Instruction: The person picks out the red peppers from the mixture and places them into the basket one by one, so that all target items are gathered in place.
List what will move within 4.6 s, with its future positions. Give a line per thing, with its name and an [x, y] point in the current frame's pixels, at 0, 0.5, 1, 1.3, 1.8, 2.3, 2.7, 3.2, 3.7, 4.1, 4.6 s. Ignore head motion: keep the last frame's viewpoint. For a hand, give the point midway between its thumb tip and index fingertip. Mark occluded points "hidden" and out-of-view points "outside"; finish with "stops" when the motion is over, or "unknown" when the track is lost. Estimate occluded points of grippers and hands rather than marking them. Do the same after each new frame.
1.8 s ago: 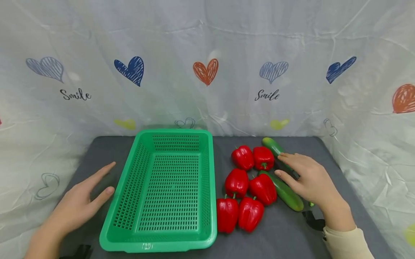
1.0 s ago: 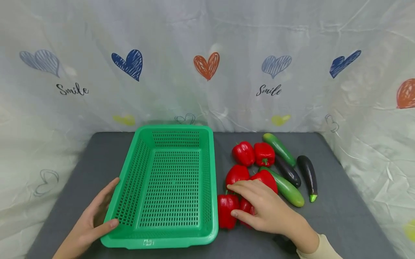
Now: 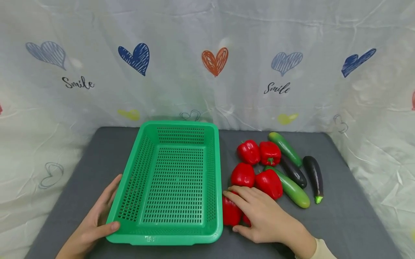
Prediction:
red bell pepper: [231, 210] [231, 211] [231, 211] [232, 210] [232, 208] [233, 206] [234, 207] [238, 203] [240, 194] [236, 188] [226, 187]
right hand: [226, 212] [227, 213] [226, 213] [227, 213] [228, 211] [230, 209] [230, 211] [235, 207] [236, 197] [232, 190] [223, 190]

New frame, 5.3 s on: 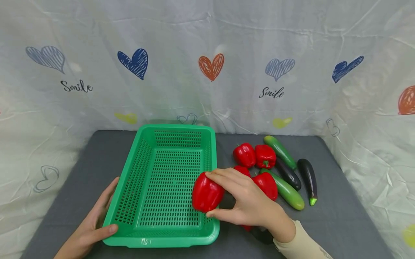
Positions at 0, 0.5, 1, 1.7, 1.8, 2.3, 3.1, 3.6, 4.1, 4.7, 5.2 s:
red bell pepper: [207, 193] [201, 194] [195, 194] [185, 201] [185, 202] [186, 206] [187, 209] [189, 212] stops
right hand: [205, 196] [198, 196] [191, 196] [183, 204] [183, 204] [183, 208] [184, 210] [185, 212] [187, 215] [184, 210] [187, 204]

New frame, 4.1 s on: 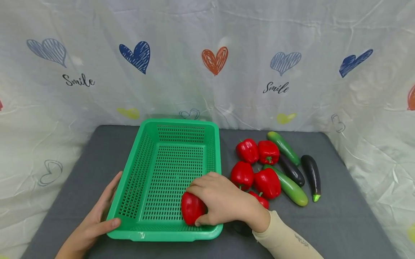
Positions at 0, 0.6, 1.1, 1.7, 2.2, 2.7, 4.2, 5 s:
left hand: [119, 193] [119, 192] [120, 192] [119, 193] [118, 195] [118, 197] [124, 208] [123, 207]
right hand: [190, 210] [187, 205] [190, 200] [216, 177] [233, 171] [238, 170] [236, 174] [235, 174]

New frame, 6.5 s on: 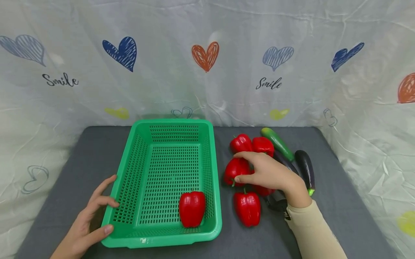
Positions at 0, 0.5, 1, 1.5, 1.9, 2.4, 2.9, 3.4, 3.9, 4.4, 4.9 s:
red bell pepper: [237, 172] [237, 163] [238, 158] [236, 160] [230, 162] [216, 162] [204, 162] [190, 171] [178, 184] [170, 197] [165, 203]
right hand: [233, 170] [234, 160] [235, 156] [232, 157] [226, 161] [213, 163] [201, 162] [185, 171] [173, 185] [164, 198] [159, 206]

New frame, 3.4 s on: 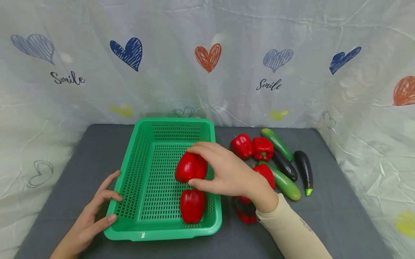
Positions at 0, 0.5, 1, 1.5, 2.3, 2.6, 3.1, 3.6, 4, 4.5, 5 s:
red bell pepper: [191, 168] [180, 180] [171, 192] [167, 199] [166, 203] stops
right hand: [187, 167] [175, 181] [165, 193] [160, 201] [159, 206] [158, 208] [158, 209] [160, 208] [162, 209] [161, 207] [161, 205]

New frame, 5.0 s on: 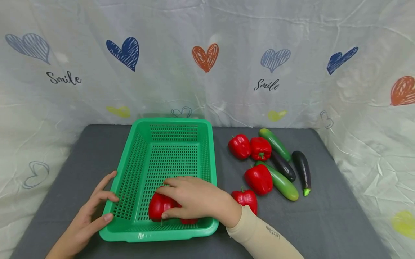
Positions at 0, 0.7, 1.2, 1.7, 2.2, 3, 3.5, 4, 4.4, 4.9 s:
right hand: [158, 205] [156, 206] [158, 206] [163, 208] [167, 214] [177, 216] [187, 214] [191, 211] [196, 207] [207, 199]

